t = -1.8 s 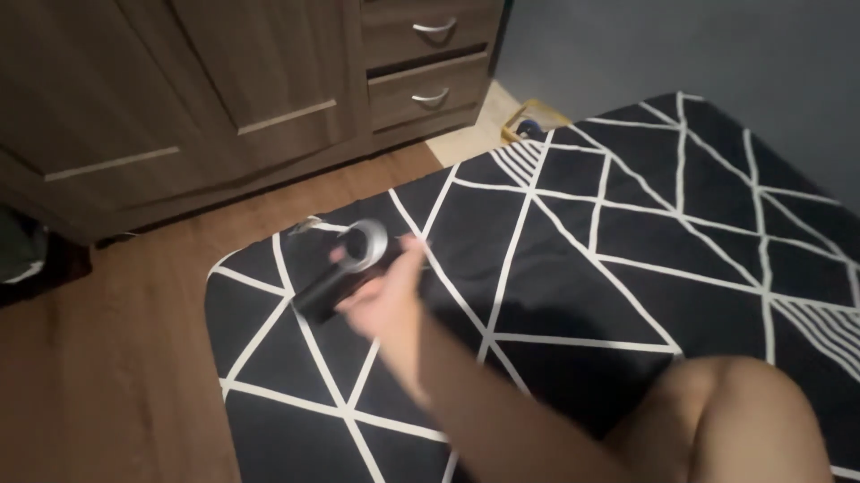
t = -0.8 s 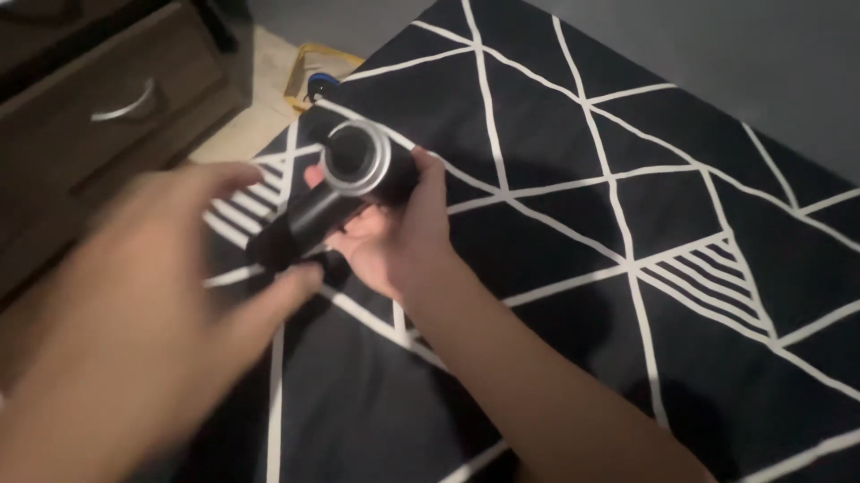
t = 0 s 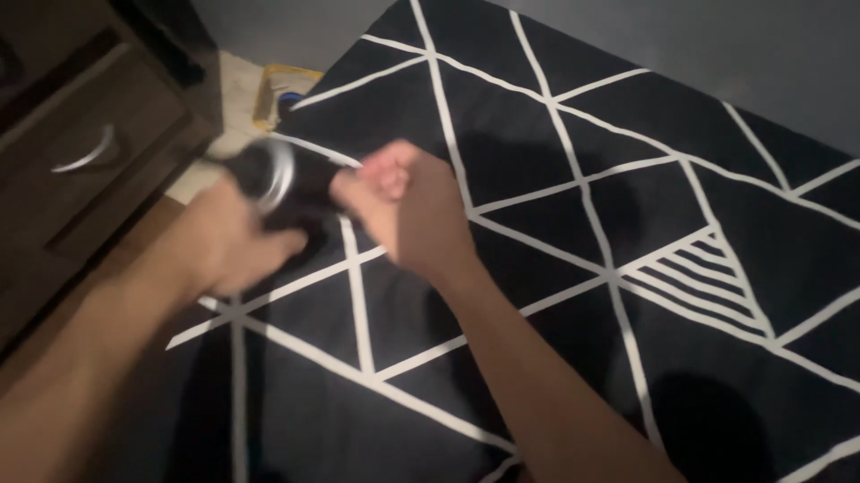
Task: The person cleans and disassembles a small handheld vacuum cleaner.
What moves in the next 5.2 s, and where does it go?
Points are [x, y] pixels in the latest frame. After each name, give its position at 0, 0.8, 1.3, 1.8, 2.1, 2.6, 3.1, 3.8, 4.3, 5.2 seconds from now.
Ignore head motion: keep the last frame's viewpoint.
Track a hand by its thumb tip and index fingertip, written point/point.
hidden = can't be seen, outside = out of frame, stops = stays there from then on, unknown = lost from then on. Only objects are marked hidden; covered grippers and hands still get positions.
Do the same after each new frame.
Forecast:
black handheld vacuum cleaner: [293, 188] outside [272, 293] [350, 195] [249, 260] outside outside outside outside outside
left hand: [298, 246]/[287, 213] outside [280, 329]/[270, 309] [344, 242]/[333, 221] [257, 303]/[249, 281] outside outside outside outside outside
right hand: [344, 182]/[349, 195] outside [275, 328]/[243, 278] [339, 219]/[343, 168] [259, 278]/[244, 215] outside outside outside outside outside

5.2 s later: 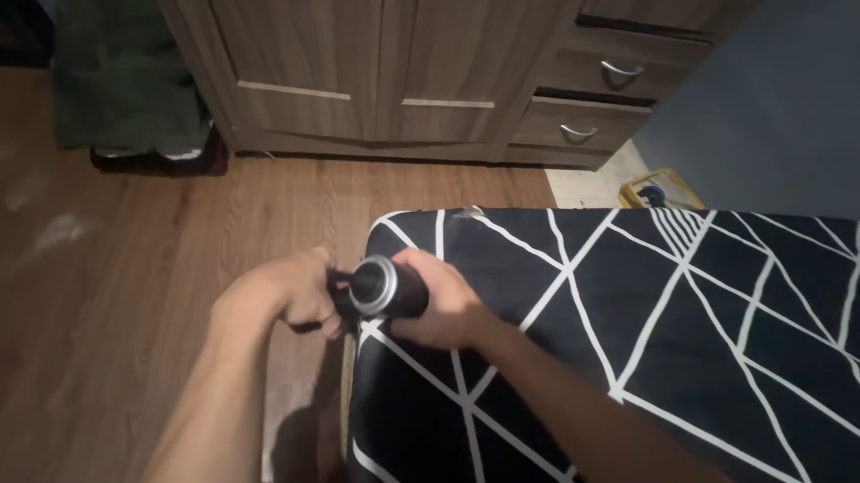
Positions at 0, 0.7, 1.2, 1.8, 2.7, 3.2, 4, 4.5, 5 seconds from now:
black handheld vacuum cleaner: [387, 288] [502, 337] [540, 264] [394, 245] [490, 336] [676, 322] outside [617, 313] [535, 324]
left hand: [331, 332]/[331, 285] [438, 367]/[442, 337] [491, 293]/[490, 273] [347, 290]/[349, 261] [446, 362]/[435, 345] [651, 340]/[645, 327] [821, 347]/[816, 334] [600, 335]/[602, 307] [507, 345]/[508, 316]
right hand: [395, 324]/[390, 268] [509, 376]/[499, 320] [541, 302]/[548, 260] [405, 278]/[402, 226] [512, 373]/[518, 316] [672, 342]/[676, 302] [844, 344]/outside [650, 334]/[676, 296] [613, 352]/[613, 312]

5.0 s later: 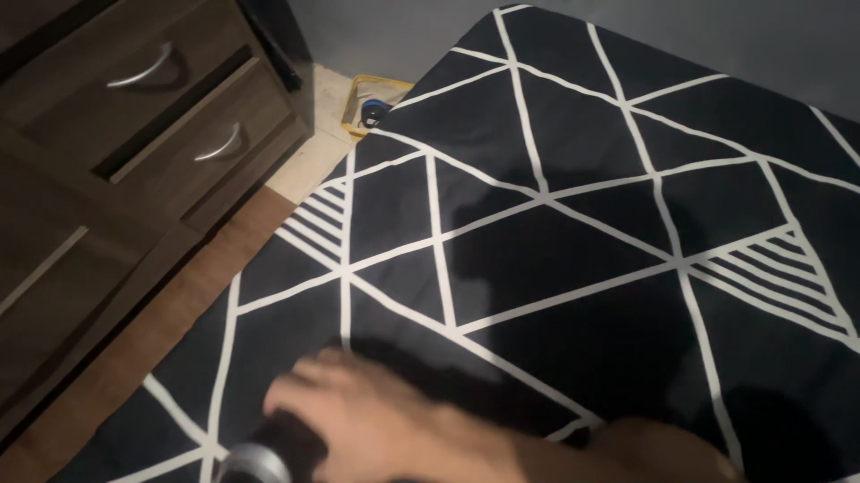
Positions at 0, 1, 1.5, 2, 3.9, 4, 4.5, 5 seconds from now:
black handheld vacuum cleaner: [271, 456] [467, 216] [249, 442] [299, 375] [316, 378] [338, 332] [552, 191] [587, 185]
left hand: [314, 449]/[294, 416] [465, 265]/[450, 247] unknown
right hand: [304, 470]/[274, 418] [467, 238]/[488, 172] [294, 464]/[262, 388] [337, 398]/[300, 333] [349, 393]/[317, 337] [371, 351]/[347, 296] [533, 213]/[575, 163] [564, 211]/[614, 159]

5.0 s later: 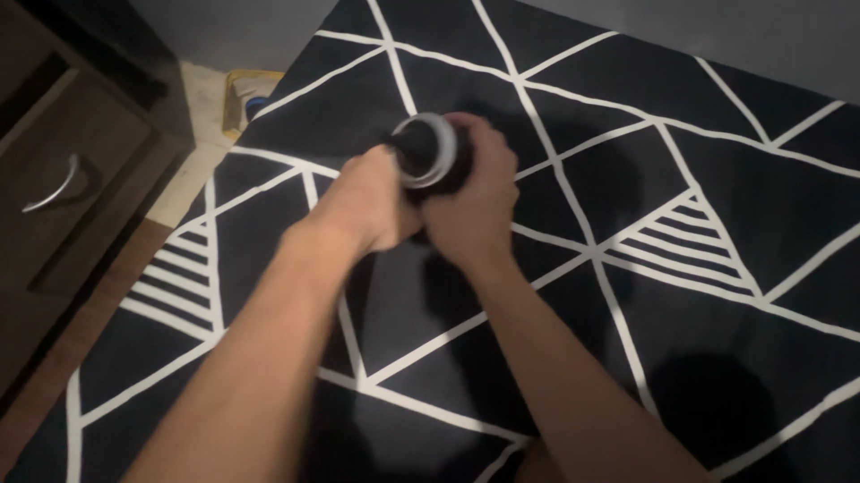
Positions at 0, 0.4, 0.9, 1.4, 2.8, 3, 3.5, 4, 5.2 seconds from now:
black handheld vacuum cleaner: [435, 154] [229, 320] [219, 319] [447, 145] [283, 246] [372, 187] [401, 153] [171, 301] [349, 214]
left hand: [414, 213]/[409, 192] [242, 381]/[210, 357] [231, 374]/[216, 340] [400, 200]/[401, 175] [278, 312]/[272, 287] [356, 245]/[352, 227] [395, 211]/[375, 183] [185, 338]/[180, 338] [348, 260]/[317, 234]
right hand: [418, 185]/[447, 123] [255, 343]/[230, 274] [246, 346]/[221, 282] [418, 175]/[448, 124] [301, 282]/[294, 219] [373, 233]/[378, 166] [404, 183]/[428, 115] [231, 326]/[223, 253] [371, 250]/[344, 191]

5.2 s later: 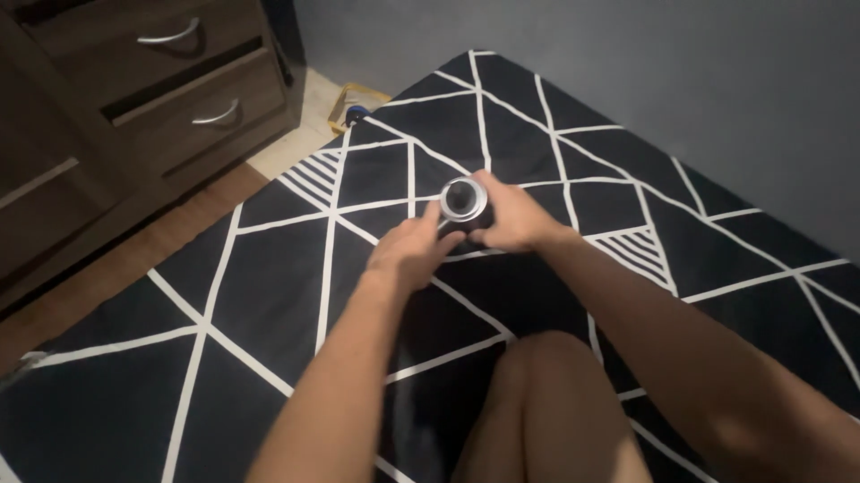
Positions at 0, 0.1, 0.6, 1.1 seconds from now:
black handheld vacuum cleaner: [466, 205] [443, 212] [276, 302] [332, 263]
left hand: [458, 235]/[437, 213] [436, 243]/[415, 224] [269, 343]/[239, 327] [314, 301]/[294, 266]
right hand: [472, 236]/[467, 189] [454, 245]/[444, 197] [309, 335]/[288, 288] [357, 306]/[334, 254]

